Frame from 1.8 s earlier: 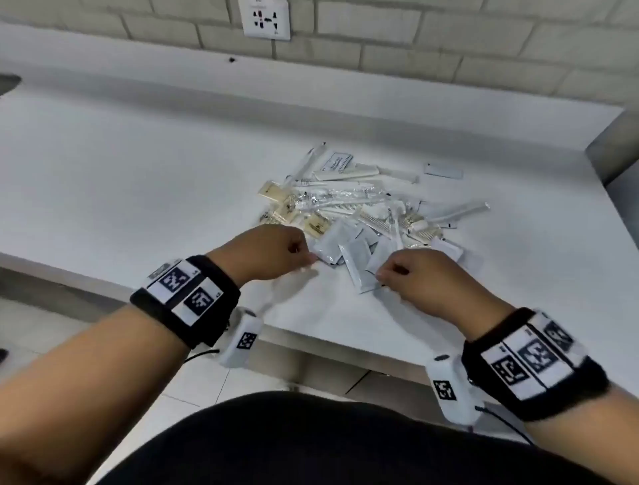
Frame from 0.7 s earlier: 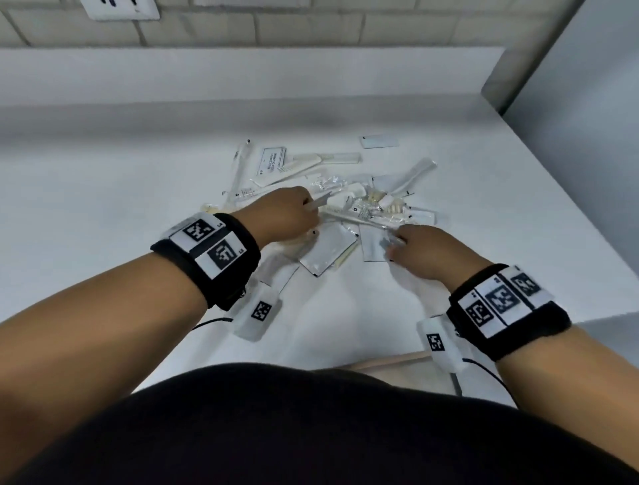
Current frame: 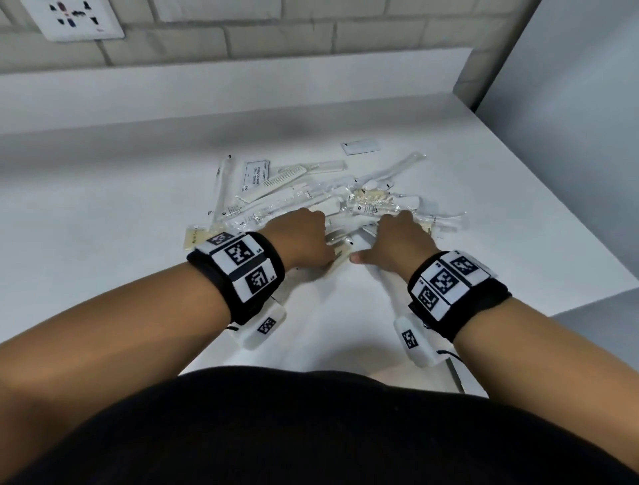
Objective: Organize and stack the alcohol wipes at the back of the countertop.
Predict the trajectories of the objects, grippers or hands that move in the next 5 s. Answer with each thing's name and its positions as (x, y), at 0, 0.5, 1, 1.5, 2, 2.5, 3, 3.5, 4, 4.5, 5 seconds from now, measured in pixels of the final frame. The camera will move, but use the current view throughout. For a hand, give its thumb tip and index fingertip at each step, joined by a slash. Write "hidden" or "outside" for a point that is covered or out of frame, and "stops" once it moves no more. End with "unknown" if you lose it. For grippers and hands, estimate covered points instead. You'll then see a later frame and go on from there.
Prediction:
stack of white alcohol wipe sachets: (337, 238) (283, 203) (255, 284) (271, 273) (309, 228) (305, 194) (383, 155) (332, 182) (373, 162) (369, 181) (330, 127)
toothbrush in clear wrapper: (411, 213) (411, 213) (411, 213) (390, 246) (380, 270) stops
wrapped beige soap bar: hidden hidden (418, 240) (417, 251) (403, 262) stops
left hand: (333, 246)/(320, 233) (287, 213)/(294, 205) (269, 297)/(240, 275) (278, 290)/(260, 279) (332, 234)/(317, 236) (313, 201)/(302, 206) (203, 203)/(202, 201) (250, 162)/(232, 174) (244, 172)/(247, 170) (265, 170)/(244, 175) (322, 124)/(332, 123)
right hand: (351, 255)/(384, 233) (373, 259)/(377, 239) (437, 183)/(471, 183) (439, 213)/(432, 209) (441, 203)/(418, 194) (430, 237)/(426, 215) (398, 167)/(394, 162) (329, 208)/(322, 183) (368, 127)/(363, 162) (369, 165)/(361, 164) (342, 111)/(345, 109)

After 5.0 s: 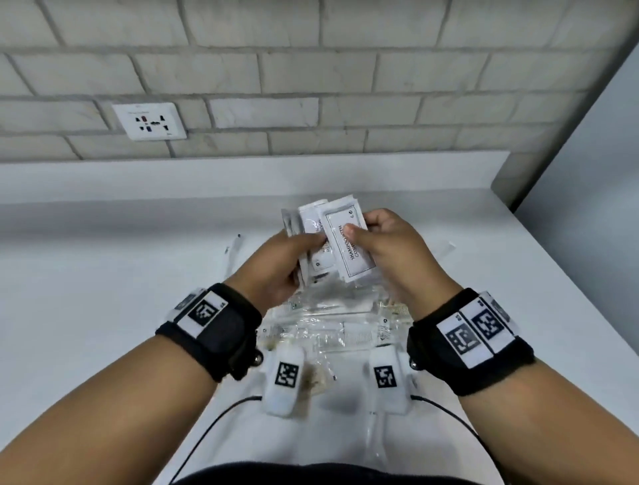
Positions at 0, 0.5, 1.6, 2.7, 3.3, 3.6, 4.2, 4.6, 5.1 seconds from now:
stack of white alcohol wipe sachets: (332, 240) (308, 263) (334, 269) (321, 268) (323, 266) (316, 256) (338, 269) (330, 266) (330, 274)
left hand: (324, 236)/(336, 234) (319, 269)/(332, 255) (337, 271)/(341, 261) (318, 263)/(328, 258) (328, 267)/(337, 269) (321, 270)/(322, 254) (325, 276)/(321, 269) (333, 284)/(340, 277) (335, 283)/(342, 281)
right hand: (344, 227)/(349, 224) (325, 256)/(337, 256) (333, 265)/(333, 253) (361, 236)/(362, 228) (357, 260)/(335, 261) (387, 270)/(380, 262) (366, 268)/(362, 262) (350, 275)/(350, 271) (339, 263)/(330, 252)

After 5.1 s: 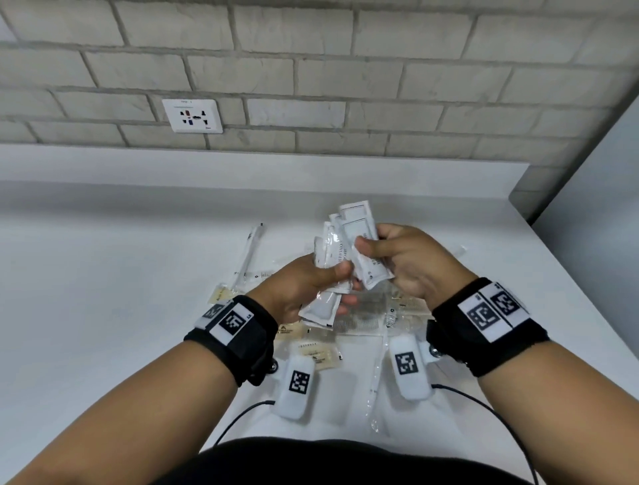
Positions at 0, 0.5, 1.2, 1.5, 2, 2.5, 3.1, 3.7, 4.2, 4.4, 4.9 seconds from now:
stack of white alcohol wipe sachets: (346, 258) (374, 255) (334, 277) (321, 258) (366, 238) (336, 268) (382, 221) (387, 240) (364, 227) (354, 240) (321, 247)
left hand: (351, 266)/(357, 267) (325, 256)/(332, 258) (338, 250)/(350, 262) (329, 261)/(333, 254) (308, 231)/(328, 239) (293, 220)/(322, 218) (313, 234)/(315, 233) (314, 261)/(321, 250) (322, 263)/(328, 249) (322, 264)/(321, 248) (322, 218)/(342, 228)
right hand: (356, 248)/(348, 239) (364, 257)/(361, 245) (365, 255)/(346, 256) (391, 259)/(377, 250) (359, 237)/(356, 229) (329, 278)/(331, 264) (375, 225)/(368, 218) (379, 241)/(373, 233) (355, 236)/(347, 225) (350, 250)/(342, 240) (303, 239)/(309, 231)

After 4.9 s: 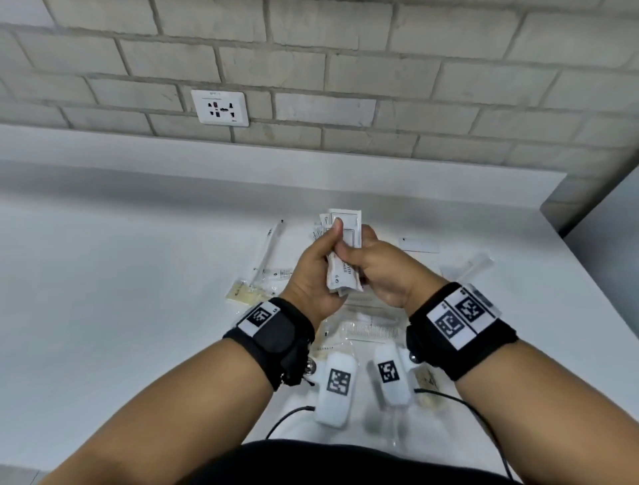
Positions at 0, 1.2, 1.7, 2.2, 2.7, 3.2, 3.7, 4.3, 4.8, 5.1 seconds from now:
stack of white alcohol wipe sachets: (344, 250) (362, 276) (359, 286) (359, 287) (296, 250) (233, 228) (239, 248) (239, 236) (256, 196) (260, 188)
left hand: (349, 220)/(368, 232) (362, 225)/(394, 253) (363, 214)/(384, 249) (380, 231)/(392, 251) (297, 215)/(285, 202) (219, 210)/(220, 202) (216, 259)/(225, 228) (226, 244)/(234, 220) (247, 202)/(252, 184) (249, 196)/(255, 171)
right hand: (328, 241)/(332, 233) (347, 321)/(356, 200) (345, 325)/(345, 210) (345, 333)/(343, 205) (299, 238)/(289, 254) (227, 227)/(232, 231) (230, 244)/(248, 248) (244, 244)/(246, 229) (258, 205)/(261, 190) (258, 202)/(269, 179)

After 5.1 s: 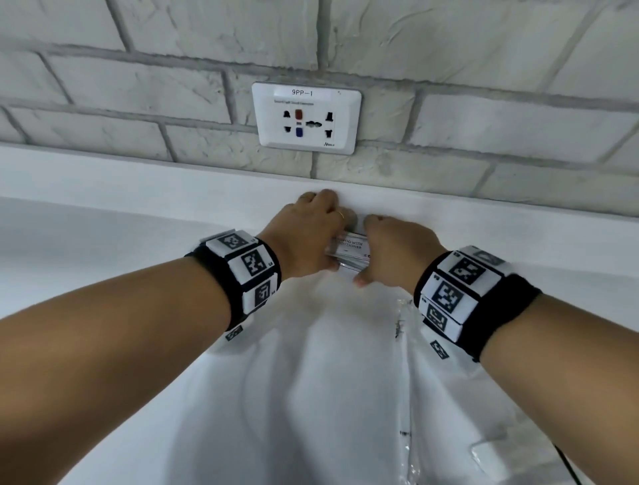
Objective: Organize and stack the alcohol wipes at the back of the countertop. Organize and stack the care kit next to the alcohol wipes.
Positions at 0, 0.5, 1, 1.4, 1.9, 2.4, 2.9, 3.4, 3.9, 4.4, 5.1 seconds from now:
left hand: (339, 272)/(346, 224) (327, 262)/(330, 235) (330, 255)/(331, 237) (327, 262)/(330, 240) (329, 270)/(320, 245) outside outside outside outside outside outside
right hand: (354, 282)/(369, 238) (359, 273)/(373, 247) (359, 267)/(370, 239) (362, 269)/(373, 241) (438, 272)/(441, 262) outside outside outside outside outside outside

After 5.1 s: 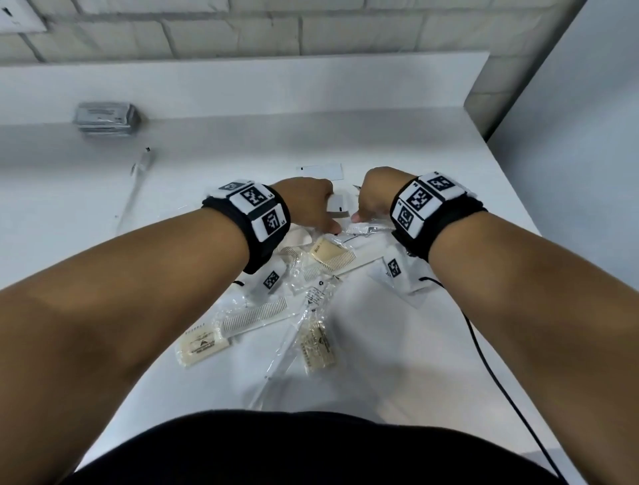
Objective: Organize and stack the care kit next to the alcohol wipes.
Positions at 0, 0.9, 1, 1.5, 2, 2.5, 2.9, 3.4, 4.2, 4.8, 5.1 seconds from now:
bunch of small white care kit packets: (338, 204) (322, 141) (329, 156) (317, 157) (209, 173) (43, 277) (97, 283) (35, 273) (63, 231) (153, 220) (161, 236)
toothbrush in clear wrapper: (377, 228) (377, 228) (380, 227) (392, 224) (401, 221) (388, 217) (419, 238) stops
left hand: (343, 226)/(326, 206) (322, 158)/(305, 155) (334, 178)/(311, 155) (311, 171)/(301, 166) (233, 185)/(235, 187) (92, 260)/(97, 262) (83, 247)/(143, 251) (70, 276)/(79, 257) (123, 241)/(131, 230) (185, 227)/(198, 210) (182, 231)/(206, 224)
right hand: (353, 214)/(373, 205) (354, 198)/(345, 198) (349, 226)/(334, 219) (341, 236)/(345, 218) (387, 287)/(407, 262) (351, 237)/(361, 227) (97, 298)/(124, 235) (72, 257)/(70, 246) (194, 150)/(197, 141) (162, 179)/(194, 194) (204, 183)/(206, 186)

